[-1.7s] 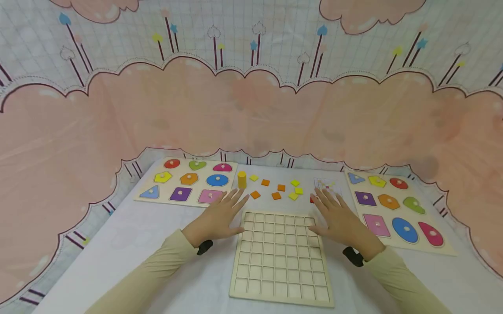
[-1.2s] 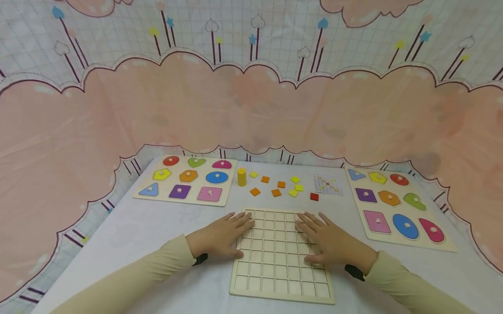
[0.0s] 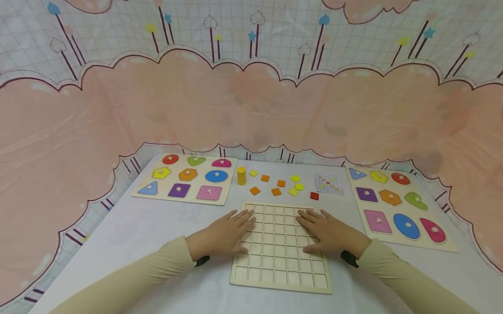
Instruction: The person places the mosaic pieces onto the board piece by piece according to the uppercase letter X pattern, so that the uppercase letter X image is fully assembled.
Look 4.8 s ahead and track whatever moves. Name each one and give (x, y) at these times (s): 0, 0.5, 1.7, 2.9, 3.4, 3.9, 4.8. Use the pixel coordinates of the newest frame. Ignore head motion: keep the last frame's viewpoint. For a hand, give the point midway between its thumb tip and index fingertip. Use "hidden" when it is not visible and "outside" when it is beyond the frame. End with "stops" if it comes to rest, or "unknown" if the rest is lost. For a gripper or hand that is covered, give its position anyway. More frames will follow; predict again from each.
orange square tile: (276, 192) (276, 192) (276, 192) (273, 195) (273, 192) (270, 197) (259, 214)
right hand: (293, 232) (292, 230) (273, 189) (270, 196) (269, 193) (266, 199) (255, 216)

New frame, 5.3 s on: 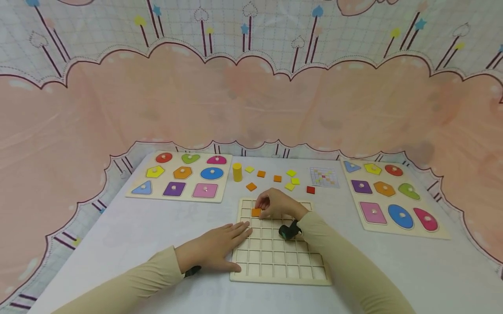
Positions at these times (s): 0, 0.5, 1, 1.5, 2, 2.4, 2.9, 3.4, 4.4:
right hand: (252, 213) (252, 213) (253, 213) (258, 203) (272, 182) (276, 173) (273, 178) (269, 185) (269, 186)

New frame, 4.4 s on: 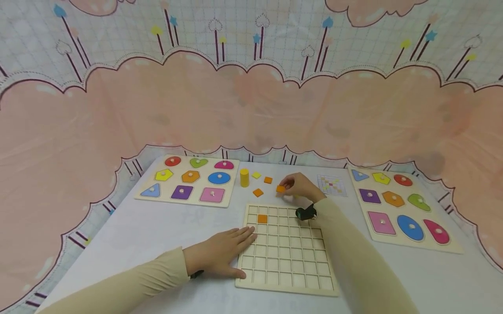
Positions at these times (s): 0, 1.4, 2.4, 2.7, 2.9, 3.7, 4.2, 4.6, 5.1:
orange square tile: (281, 189) (273, 225) stops
right hand: (276, 191) (269, 227) (269, 230) (268, 230) (269, 227) (308, 195) (314, 196) stops

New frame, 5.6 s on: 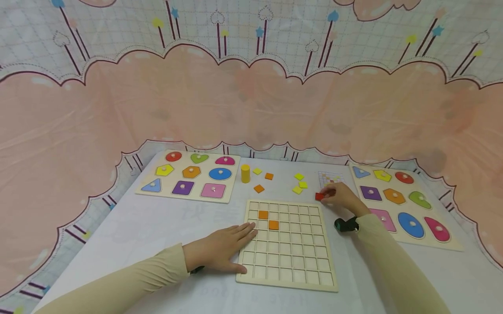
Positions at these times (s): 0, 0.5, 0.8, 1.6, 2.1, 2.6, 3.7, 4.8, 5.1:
red square tile: (320, 196) (318, 204) (308, 210) (286, 221) (284, 224) stops
right hand: (316, 198) (315, 207) (304, 213) (282, 223) (281, 226) (281, 227) (295, 192) (286, 192) (287, 193)

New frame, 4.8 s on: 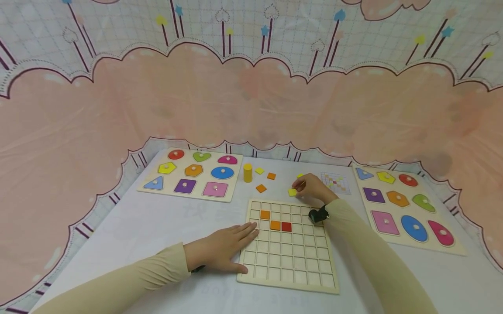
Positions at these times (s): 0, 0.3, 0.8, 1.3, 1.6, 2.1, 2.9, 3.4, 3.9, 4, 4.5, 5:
yellow square tile: (292, 192) (292, 192) (291, 194) (291, 194) (292, 193) (297, 195) (298, 211) (298, 218) (299, 222) (299, 222) (298, 219) (297, 217)
right hand: (289, 192) (289, 193) (288, 196) (287, 196) (288, 195) (292, 197) (294, 212) (294, 220) (295, 224) (295, 224) (295, 221) (293, 219)

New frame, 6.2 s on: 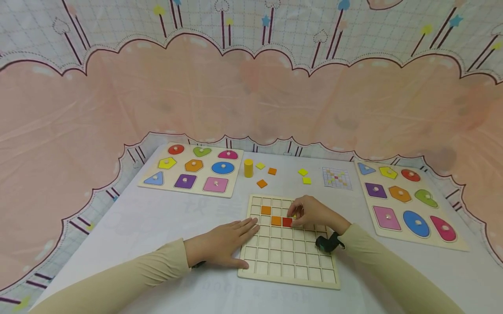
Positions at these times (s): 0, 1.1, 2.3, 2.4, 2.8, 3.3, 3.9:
red square tile: (287, 222) (288, 229) stops
right hand: (284, 222) (285, 229) (286, 231) (287, 229) (296, 215) stops

